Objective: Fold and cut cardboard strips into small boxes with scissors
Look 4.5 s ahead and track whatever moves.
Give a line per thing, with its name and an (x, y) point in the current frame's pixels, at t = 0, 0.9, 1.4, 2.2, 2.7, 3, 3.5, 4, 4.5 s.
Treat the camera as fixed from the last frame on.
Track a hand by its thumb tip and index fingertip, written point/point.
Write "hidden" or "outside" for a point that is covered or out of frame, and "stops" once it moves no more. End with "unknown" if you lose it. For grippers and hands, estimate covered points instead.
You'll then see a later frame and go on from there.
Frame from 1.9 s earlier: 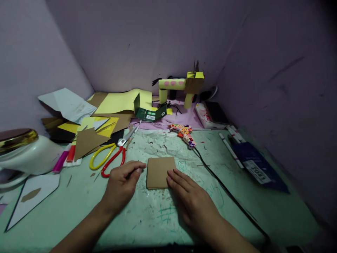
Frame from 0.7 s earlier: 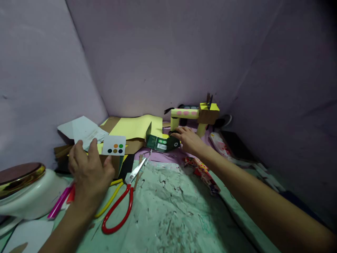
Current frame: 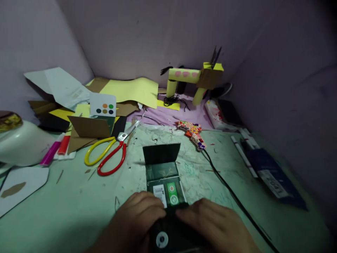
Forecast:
green and brown cardboard strip with barcode: (166, 193) (164, 176) (162, 174) (160, 183) (159, 184) (165, 179) (173, 185) (170, 192) (164, 182)
left hand: (159, 229)/(169, 226) (156, 196)/(166, 179) (158, 205)/(168, 196) (145, 212)/(158, 187) (133, 187)/(140, 179) (140, 183)/(151, 160) (150, 191)/(166, 187) (160, 192)/(163, 203) (159, 181)/(169, 169)
right hand: (189, 232)/(175, 219) (174, 183)/(182, 169) (185, 187)/(172, 187) (167, 194)/(159, 176) (155, 211)/(155, 169) (174, 189)/(159, 174) (177, 193)/(174, 178) (178, 197)/(167, 190) (162, 205)/(163, 171)

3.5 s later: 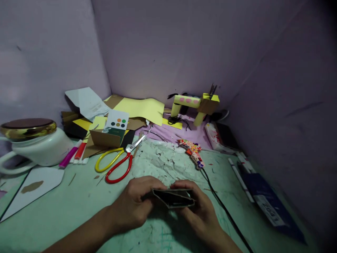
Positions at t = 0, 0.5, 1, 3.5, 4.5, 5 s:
green and brown cardboard strip with barcode: (173, 197) (171, 204) (166, 194) (161, 196) (161, 190) (161, 188)
left hand: (154, 200)/(168, 197) (162, 201)/(164, 212) (162, 191)/(171, 181) (159, 234)/(156, 231) (147, 199)/(149, 181) (147, 192)/(148, 182)
right hand: (177, 204)/(176, 189) (178, 208)/(169, 201) (164, 215)/(167, 182) (177, 219)/(173, 234) (171, 204)/(177, 182) (170, 198)/(176, 196)

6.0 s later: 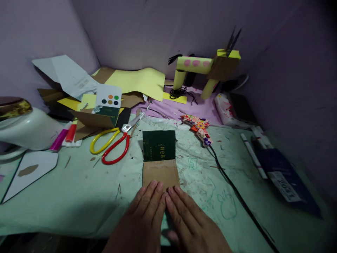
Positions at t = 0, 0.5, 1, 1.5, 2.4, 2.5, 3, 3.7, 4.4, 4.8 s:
green and brown cardboard strip with barcode: (160, 167) (161, 166) (160, 163) (164, 168) (160, 183) (159, 184) (164, 183) (157, 154) (161, 149) (167, 145)
left hand: (157, 221)/(167, 196) (150, 215)/(164, 190) (148, 210)/(164, 193) (170, 211)/(168, 175) (135, 205)/(148, 205) (125, 207)/(136, 212) (152, 176)/(145, 152) (152, 137)/(146, 141) (161, 138)/(159, 139) (169, 144)/(166, 137)
right hand: (170, 225)/(166, 200) (171, 216)/(164, 200) (168, 193)/(155, 172) (185, 159)/(181, 153) (180, 202)/(163, 198) (185, 206)/(165, 201) (180, 200)/(178, 179) (164, 161)/(164, 140) (160, 154)/(158, 161) (172, 137)/(168, 154)

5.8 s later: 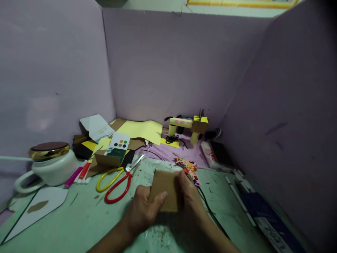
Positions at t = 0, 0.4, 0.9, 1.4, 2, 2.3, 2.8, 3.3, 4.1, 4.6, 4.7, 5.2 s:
green and brown cardboard strip with barcode: (166, 191) (168, 179) (159, 190) (165, 192) (163, 196) (162, 196) (163, 202) (159, 193) (164, 205) (162, 206) (163, 207) (159, 201)
left hand: (168, 194)/(169, 199) (170, 198)/(166, 197) (155, 187)/(158, 186) (160, 195)/(163, 188) (162, 191)/(160, 197) (154, 185)/(152, 189) (154, 190)/(152, 205) (159, 190)/(157, 193) (159, 195)/(158, 193) (162, 201)/(161, 197) (162, 202)/(161, 200) (160, 201)/(156, 203)
right hand: (177, 173)/(171, 181) (172, 177)/(167, 169) (166, 198)/(163, 202) (183, 177)/(168, 172) (163, 191)/(160, 191) (162, 197)/(159, 191) (167, 195)/(166, 203) (169, 191)/(161, 189) (177, 201)/(163, 188) (174, 196)/(163, 192) (173, 196)/(164, 192) (164, 202)/(160, 196)

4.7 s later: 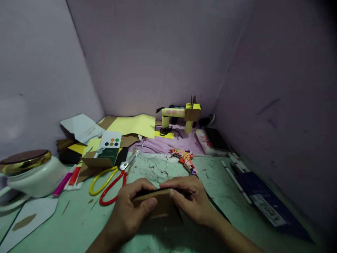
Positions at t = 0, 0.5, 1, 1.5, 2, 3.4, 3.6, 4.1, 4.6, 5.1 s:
green and brown cardboard strip with barcode: (158, 204) (154, 198) (157, 204) (159, 197) (155, 199) (162, 186) (157, 180) (157, 180) (147, 188) (163, 181)
left hand: (156, 199)/(156, 196) (155, 198)/(152, 201) (158, 201)/(156, 209) (152, 191)/(151, 192) (155, 192)/(153, 198) (159, 181)/(156, 188) (152, 174)/(150, 183) (153, 176)/(153, 181) (137, 165)/(148, 162) (152, 184)/(150, 172)
right hand: (168, 192)/(158, 189) (159, 199)/(155, 193) (161, 195)/(158, 202) (169, 182)/(167, 189) (165, 188)/(163, 195) (166, 177)/(164, 180) (176, 162)/(164, 179) (165, 175)/(168, 186) (149, 217)/(151, 179) (174, 168)/(171, 167)

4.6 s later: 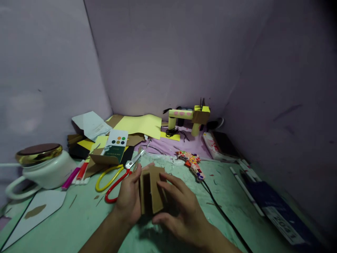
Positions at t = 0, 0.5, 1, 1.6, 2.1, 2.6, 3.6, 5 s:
green and brown cardboard strip with barcode: (153, 190) (169, 184) (163, 197) (180, 207) (180, 207) (177, 205) (175, 208) (175, 206)
left hand: (144, 165)/(154, 163) (159, 186)/(156, 173) (144, 186)/(142, 186) (150, 175)/(155, 172) (144, 175)/(142, 170) (157, 186)/(161, 176) (150, 222)/(149, 205) (165, 199)/(158, 203)
right hand: (155, 220)/(159, 181) (181, 171)/(177, 170) (186, 193)/(182, 170) (194, 227)/(201, 187) (198, 234)/(201, 176) (194, 233)/(186, 168) (203, 175)/(197, 173) (178, 210)/(178, 184)

